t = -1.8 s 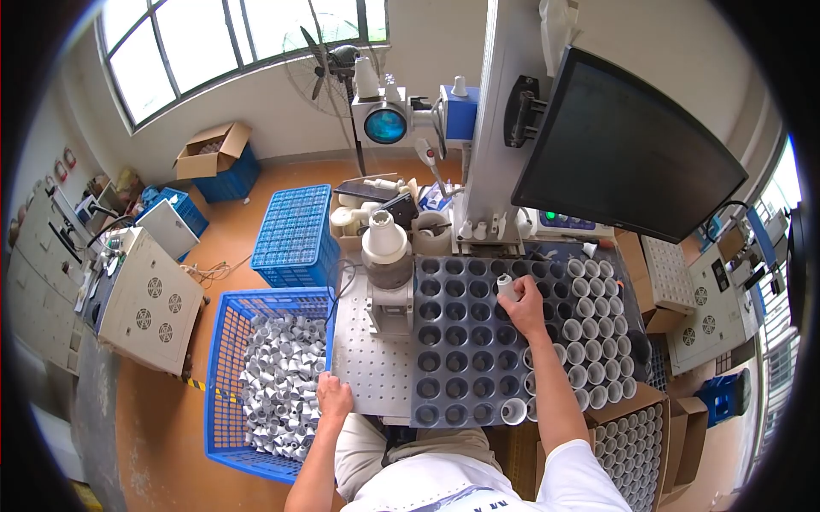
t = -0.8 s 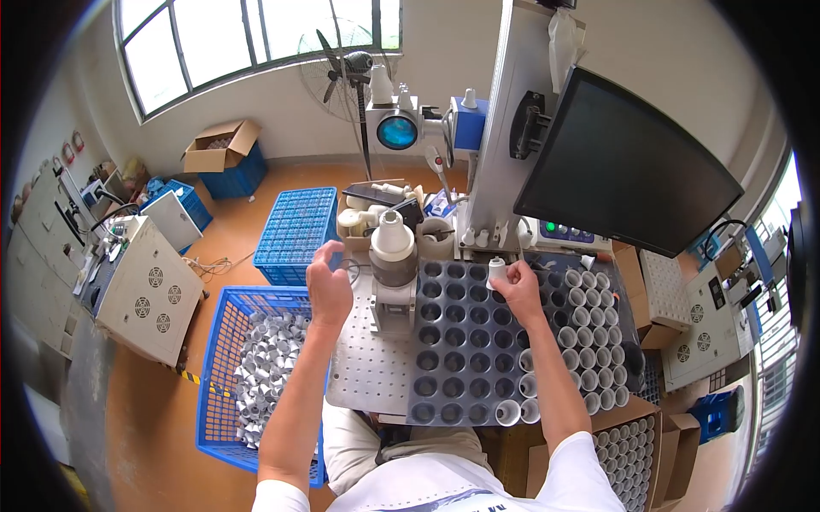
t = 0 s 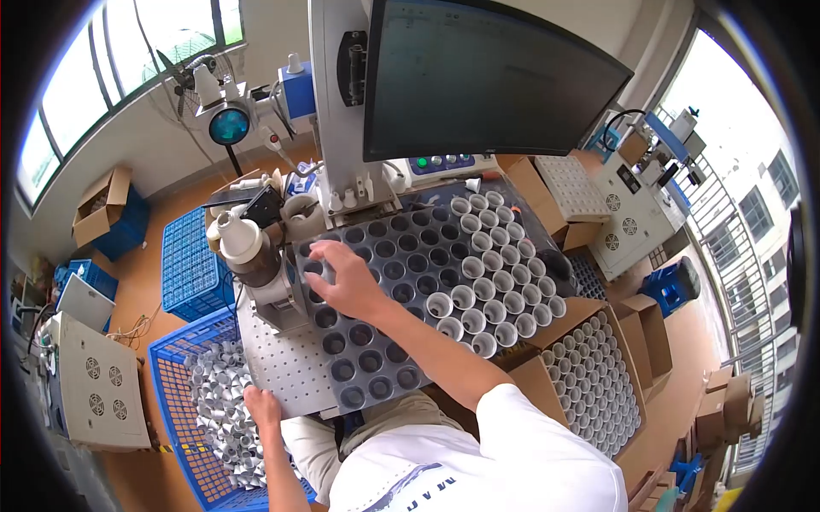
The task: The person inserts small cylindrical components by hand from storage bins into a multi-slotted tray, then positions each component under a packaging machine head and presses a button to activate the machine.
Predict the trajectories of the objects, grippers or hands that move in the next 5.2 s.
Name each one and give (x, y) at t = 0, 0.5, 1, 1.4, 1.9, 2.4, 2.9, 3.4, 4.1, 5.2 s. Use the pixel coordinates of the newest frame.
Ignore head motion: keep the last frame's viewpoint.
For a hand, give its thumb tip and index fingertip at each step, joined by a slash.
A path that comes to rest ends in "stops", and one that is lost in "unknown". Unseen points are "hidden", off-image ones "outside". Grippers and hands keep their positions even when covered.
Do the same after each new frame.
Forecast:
white plastic cone-shaped cup: (236, 233) (236, 233) (236, 233) (236, 233) (236, 233) (236, 233) (236, 233) (236, 233) (218, 370) hidden
white plastic cone-shaped cup: (473, 268) (471, 255) (409, 235) (408, 234) (408, 234) (408, 233) (409, 234) (401, 225) (233, 230) (235, 232)
left hand: (256, 391)/(250, 386) (261, 393)/(258, 393) (262, 395)/(260, 395) (264, 395)/(261, 395) (264, 395)/(260, 394) (264, 395)/(260, 394) (263, 395)/(260, 394) (200, 298)/(202, 281) (227, 373)/(221, 368) (334, 389)/(332, 392)
right hand: (315, 277)/(322, 255) (464, 268)/(465, 247) (408, 244)/(422, 234) (407, 243)/(422, 235) (407, 244)/(422, 235) (407, 244)/(422, 235) (407, 243)/(422, 235) (398, 231)/(412, 226) (235, 250)/(254, 239) (427, 314)/(433, 290)

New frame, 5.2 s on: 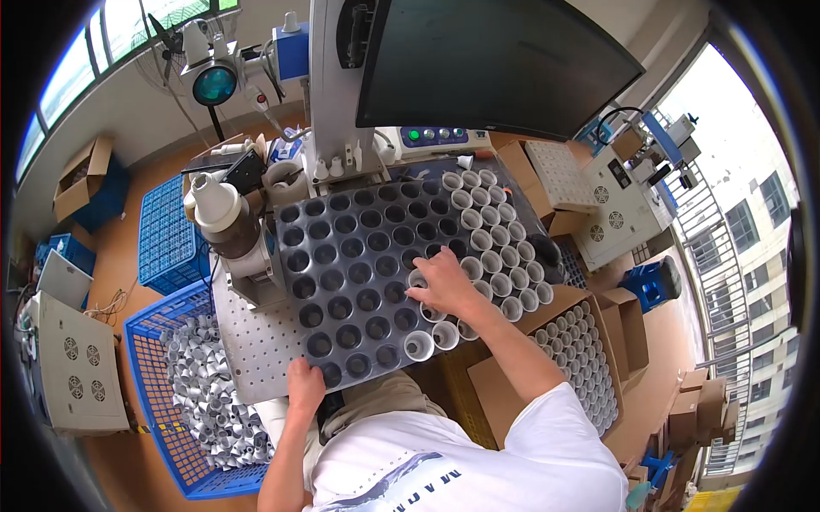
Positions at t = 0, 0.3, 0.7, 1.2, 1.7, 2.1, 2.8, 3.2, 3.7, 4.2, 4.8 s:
white plastic cone-shaped cup: (210, 196) (210, 196) (210, 196) (210, 196) (210, 196) (210, 196) (180, 210) hidden hidden hidden hidden
white plastic cone-shaped cup: (419, 280) (419, 277) (419, 253) (404, 217) (408, 221) (397, 209) (232, 176) (212, 199) stops
white plastic cone-shaped cup: (418, 346) (418, 346) (418, 346) (418, 346) (418, 346) (418, 346) (418, 346) (418, 346) (410, 338) (379, 218) (379, 219)
left hand: (313, 370)/(310, 373) (316, 372)/(314, 376) (317, 377)/(315, 382) (314, 381)/(317, 384) (271, 372)/(283, 373) (163, 288)/(177, 277) (157, 205)/(180, 210) (165, 403)/(165, 394) (191, 437)/(195, 430) (263, 374)/(266, 358) (263, 376)/(265, 359)
right hand: (413, 293)/(420, 268) (412, 290)/(418, 263) (411, 263)/(419, 239) (409, 227)/(419, 212) (406, 229)/(424, 225) (395, 215)/(418, 216) (225, 190)/(255, 192) (245, 236)/(258, 221) (422, 354)/(404, 332) (374, 227)/(394, 219) (373, 229)/(393, 223)

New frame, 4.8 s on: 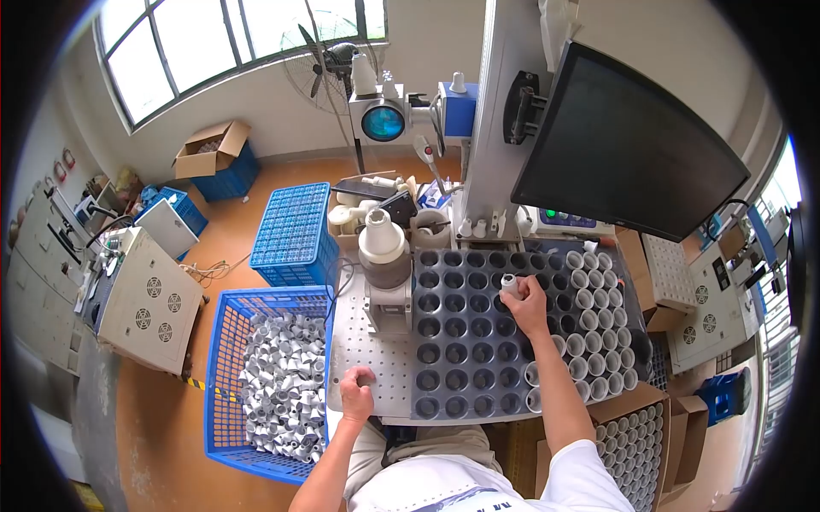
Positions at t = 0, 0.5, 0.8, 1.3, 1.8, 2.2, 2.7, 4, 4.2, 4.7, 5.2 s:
white plastic cone-shaped cup: (511, 287) (510, 289) (511, 288) (510, 288) (510, 287) (415, 217) (379, 230) stops
white plastic cone-shaped cup: (559, 346) (559, 346) (559, 346) (559, 346) (559, 346) (559, 346) (559, 346) (520, 295) stops
left hand: (360, 391)/(369, 377) (361, 390)/(370, 378) (362, 391)/(369, 379) (361, 391)/(369, 378) (347, 367)/(357, 350) (351, 213)/(370, 217) (229, 383)/(235, 381) (361, 391)/(370, 380) stops
right hand: (504, 294)/(522, 293) (506, 293)/(523, 296) (506, 293)/(523, 296) (505, 293)/(523, 296) (506, 291)/(523, 296) (410, 230)/(438, 238) (447, 308)/(457, 289) (512, 301)/(532, 300) (512, 302)/(532, 301) unknown

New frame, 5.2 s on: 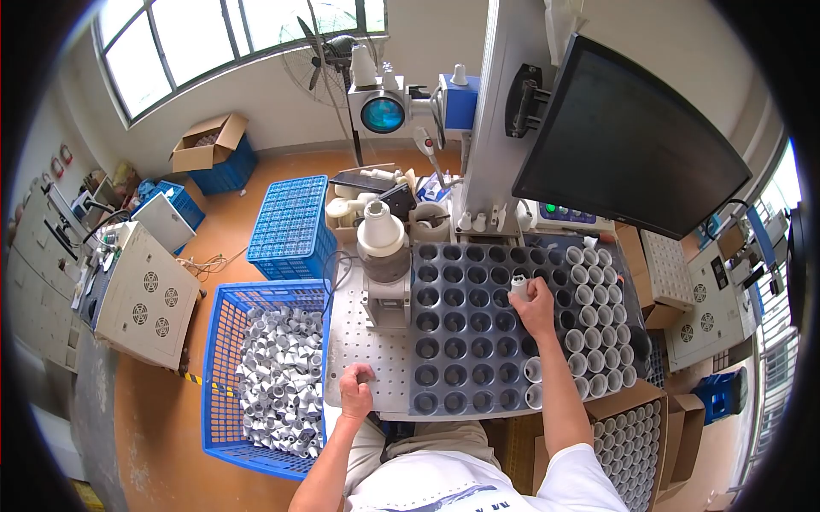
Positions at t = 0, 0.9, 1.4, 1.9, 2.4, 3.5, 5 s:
white plastic cone-shaped cup: (379, 221) (379, 221) (294, 249) hidden hidden hidden hidden
white plastic cone-shaped cup: (519, 288) (519, 286) (378, 224) stops
white plastic cone-shaped cup: (534, 369) (534, 369) (535, 367) (535, 365) (536, 363) (523, 295) (521, 259)
left hand: (360, 387)/(369, 375) (335, 339)/(346, 322) (279, 246)/(301, 245) (335, 371)/(327, 356) (334, 373)/(324, 354) (337, 375)/(328, 359) (324, 235)/(335, 209)
right hand: (513, 296)/(533, 296) (514, 293)/(534, 294) (373, 234)/(400, 233) (476, 348)/(479, 318) (527, 370)/(536, 344) (517, 303)/(527, 293) (516, 265)/(535, 273)

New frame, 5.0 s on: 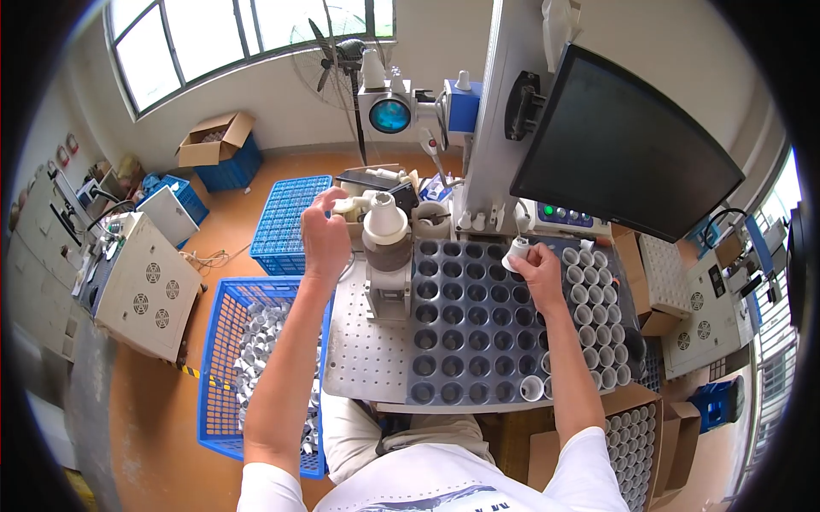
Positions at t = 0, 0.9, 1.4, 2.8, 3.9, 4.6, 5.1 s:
white plastic cone-shaped cup: (518, 253) (384, 213) (384, 213) (384, 213) (384, 213) (251, 297) hidden
white plastic cone-shaped cup: (532, 388) (532, 388) (541, 376) (512, 296) (512, 297) (383, 214) (383, 214)
white plastic cone-shaped cup: (569, 336) (569, 336) (569, 336) (569, 336) (569, 336) (569, 336) (560, 317)
left hand: (333, 221)/(344, 198) (275, 381)/(281, 374) (340, 365)/(347, 348) (357, 371)/(362, 356) (320, 263)/(333, 244) (248, 293)/(255, 287) (345, 366)/(339, 351)
right hand: (512, 258)/(531, 266) (488, 360)/(493, 329) (539, 386)/(538, 357) (506, 302)/(526, 301) (507, 301)/(527, 301) (374, 221)/(400, 223) (530, 325)/(541, 305)

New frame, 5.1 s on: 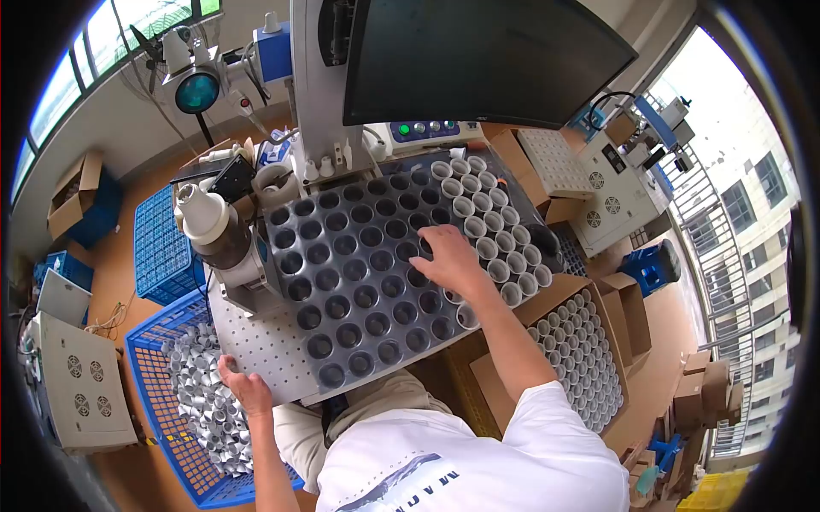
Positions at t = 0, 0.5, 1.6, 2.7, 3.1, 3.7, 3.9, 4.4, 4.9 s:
white plastic cone-shaped cup: (197, 207) (197, 207) (197, 207) (197, 207) (197, 207) (156, 363) hidden hidden hidden
white plastic cone-shaped cup: (447, 240) (427, 222) (391, 233) (392, 232) (382, 213) (207, 205) (199, 204) stops
white plastic cone-shaped cup: (454, 293) (454, 293) (454, 293) (454, 293) (454, 293) (454, 293) (454, 293) (455, 281) (389, 234)
left hand: (251, 378)/(238, 365) (251, 378)/(235, 363) (249, 380)/(229, 359) (242, 378)/(229, 360) (159, 271)/(159, 239) (160, 369)/(157, 359) (220, 377)/(212, 368) (235, 377)/(226, 369) (236, 379)/(230, 370)
right hand: (413, 261)/(419, 235) (434, 228)/(439, 211) (389, 244)/(409, 235) (389, 245)/(410, 236) (376, 223)/(398, 217) (192, 230)/(212, 222) (288, 279)/(292, 255) (447, 296)/(449, 268) (387, 244)/(404, 233)

